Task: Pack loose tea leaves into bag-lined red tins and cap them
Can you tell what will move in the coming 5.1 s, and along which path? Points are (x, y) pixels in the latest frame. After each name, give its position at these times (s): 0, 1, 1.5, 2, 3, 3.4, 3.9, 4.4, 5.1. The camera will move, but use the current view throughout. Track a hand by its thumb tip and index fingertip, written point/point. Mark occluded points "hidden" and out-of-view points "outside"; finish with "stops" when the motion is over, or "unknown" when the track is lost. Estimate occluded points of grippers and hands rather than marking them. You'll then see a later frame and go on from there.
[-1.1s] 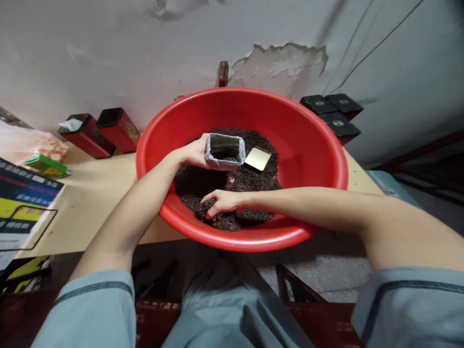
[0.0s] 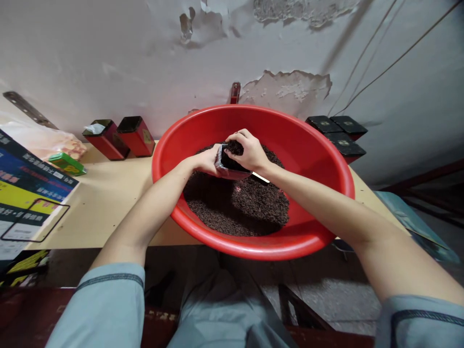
red tea tin: (231, 165) (234, 162) (239, 163) (239, 164) (243, 172) (239, 175) stops
clear plastic liner bag: (228, 162) (233, 159) (238, 161) (238, 162) (243, 169) stops
left hand: (224, 178)/(229, 154) (226, 175)/(229, 149) (225, 178)/(229, 150) (226, 180)/(231, 150) (231, 184)/(234, 157) (220, 189)/(226, 155) (207, 207)/(205, 173) (203, 205)/(209, 185) (237, 164)/(247, 155)
right hand: (227, 152)/(224, 143) (237, 160)/(239, 160) unknown

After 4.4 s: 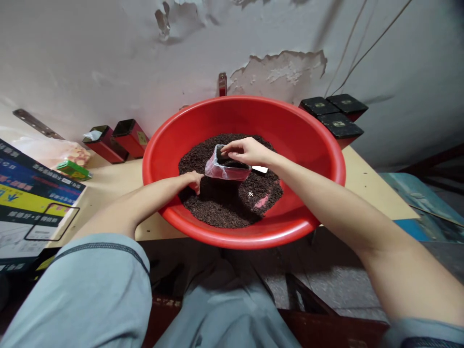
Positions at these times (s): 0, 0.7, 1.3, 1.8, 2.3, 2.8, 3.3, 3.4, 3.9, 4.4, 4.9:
left hand: (198, 199)/(205, 180) (223, 157)/(234, 147) (235, 161)/(243, 146) unknown
right hand: (228, 157)/(221, 154) (235, 137)/(235, 142) (241, 136)/(240, 141) (234, 141)/(232, 142) (230, 143)/(229, 142) (239, 129)/(238, 131) (244, 134)/(240, 137) (244, 135)/(240, 137) (233, 164)/(216, 166) (234, 165)/(220, 169) (240, 150)/(234, 147)

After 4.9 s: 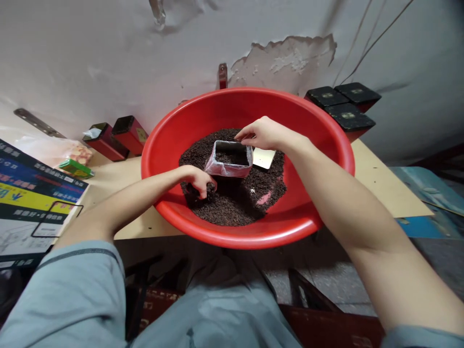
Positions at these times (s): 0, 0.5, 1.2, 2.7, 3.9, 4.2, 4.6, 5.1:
red tea tin: (230, 163) (230, 163) (230, 163) (230, 163) (222, 155) (217, 154) (216, 160) (214, 160)
clear plastic liner bag: (230, 159) (230, 159) (230, 159) (230, 159) (223, 150) (217, 151) (216, 157) (214, 158)
left hand: (201, 201)/(215, 194) (219, 160)/(234, 148) (238, 198)/(242, 186) (218, 209)/(232, 201) (212, 164)/(216, 139) (205, 163)/(210, 138) (205, 169)/(211, 145) (205, 170)/(210, 143)
right hand: (240, 146)/(235, 143) (245, 146)/(238, 147) (246, 140)/(237, 140) (242, 141)/(234, 140) (235, 164)/(223, 134) (231, 163)/(219, 131) (231, 168)/(218, 138) (229, 168)/(216, 138)

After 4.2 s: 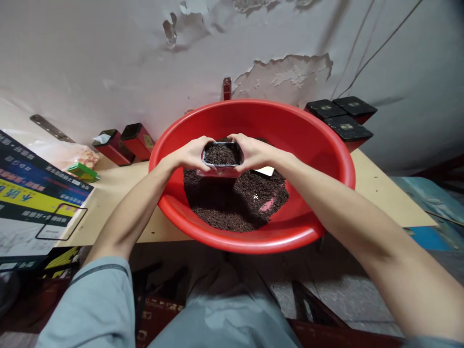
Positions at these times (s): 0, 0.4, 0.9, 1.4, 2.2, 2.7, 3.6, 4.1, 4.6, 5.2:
red tea tin: (221, 159) (221, 165) (219, 166) (216, 166) (215, 177) stops
clear plastic liner bag: (221, 157) (221, 162) (218, 163) (216, 163) (214, 174) stops
left hand: (210, 168)/(215, 144) (210, 173)/(216, 151) (209, 174)/(214, 149) (203, 179)/(212, 150) (203, 187)/(210, 154) (191, 151)/(186, 155) (192, 159)/(187, 166) (195, 161)/(187, 171) (192, 161)/(188, 169) (190, 166)/(188, 169)
right hand: (235, 168)/(223, 137) (235, 173)/(222, 144) (233, 173)/(220, 144) (230, 177)/(217, 148) (228, 161)/(223, 140) (215, 148)/(222, 136) (228, 161)/(227, 154) (236, 147)/(234, 138) (207, 165)/(203, 155) (212, 174)/(203, 164)

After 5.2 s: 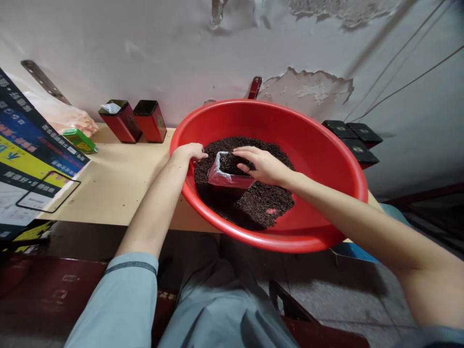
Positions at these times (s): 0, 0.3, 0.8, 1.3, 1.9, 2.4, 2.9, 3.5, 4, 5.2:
red tea tin: (231, 174) (231, 174) (231, 174) (231, 174) (231, 174) (231, 174) (231, 174) (231, 174) (231, 174) (243, 174)
clear plastic liner bag: (231, 170) (231, 170) (231, 170) (231, 170) (231, 170) (231, 170) (232, 168) (236, 159) (238, 154) (239, 159)
left hand: (206, 157)/(202, 160) (206, 158)/(202, 161) (208, 158)/(207, 158) (202, 159)/(203, 159) (201, 161)/(203, 161) (213, 149)/(207, 156) (225, 151)/(220, 162) (219, 162)/(217, 159) (219, 168)/(218, 143) (230, 163)/(244, 144)
right hand: (236, 168)/(227, 157) (236, 184)/(222, 168) (247, 160)/(238, 159) (238, 169)/(238, 165) (229, 155)/(225, 153) (237, 181)/(226, 159) (246, 155)/(245, 166) (249, 168)/(255, 159) (252, 178)/(247, 144) (224, 155)/(237, 165)

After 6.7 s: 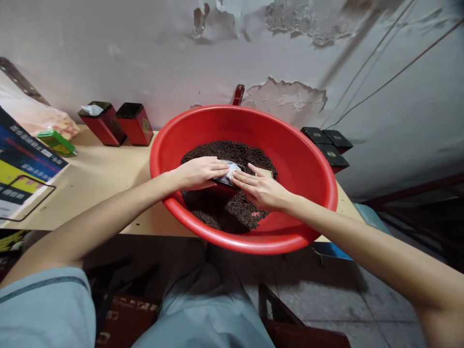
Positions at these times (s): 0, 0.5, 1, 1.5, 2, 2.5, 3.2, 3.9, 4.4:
red tea tin: (224, 182) (224, 182) (224, 182) (224, 182) (224, 182) (224, 182) (218, 181) (217, 181) (345, 144)
black tin lid with gold underside: (265, 174) (265, 174) (264, 179) (241, 159) (234, 162) (228, 170) (221, 172) (221, 174) outside
left hand: (215, 182)/(232, 176) (217, 180)/(231, 178) (216, 180)/(231, 177) (218, 182)/(229, 178) (217, 184)/(221, 181) (196, 176)/(205, 173) (214, 159)/(215, 153) (213, 158)/(214, 151) (341, 145)/(368, 91)
right hand: (245, 190)/(226, 180) (260, 160)/(255, 158) (264, 182)/(265, 174) (252, 165)/(246, 156) (228, 185)/(236, 167) (227, 188)/(225, 166) (215, 186)/(215, 159) (216, 188)/(216, 156) (321, 156)/(357, 104)

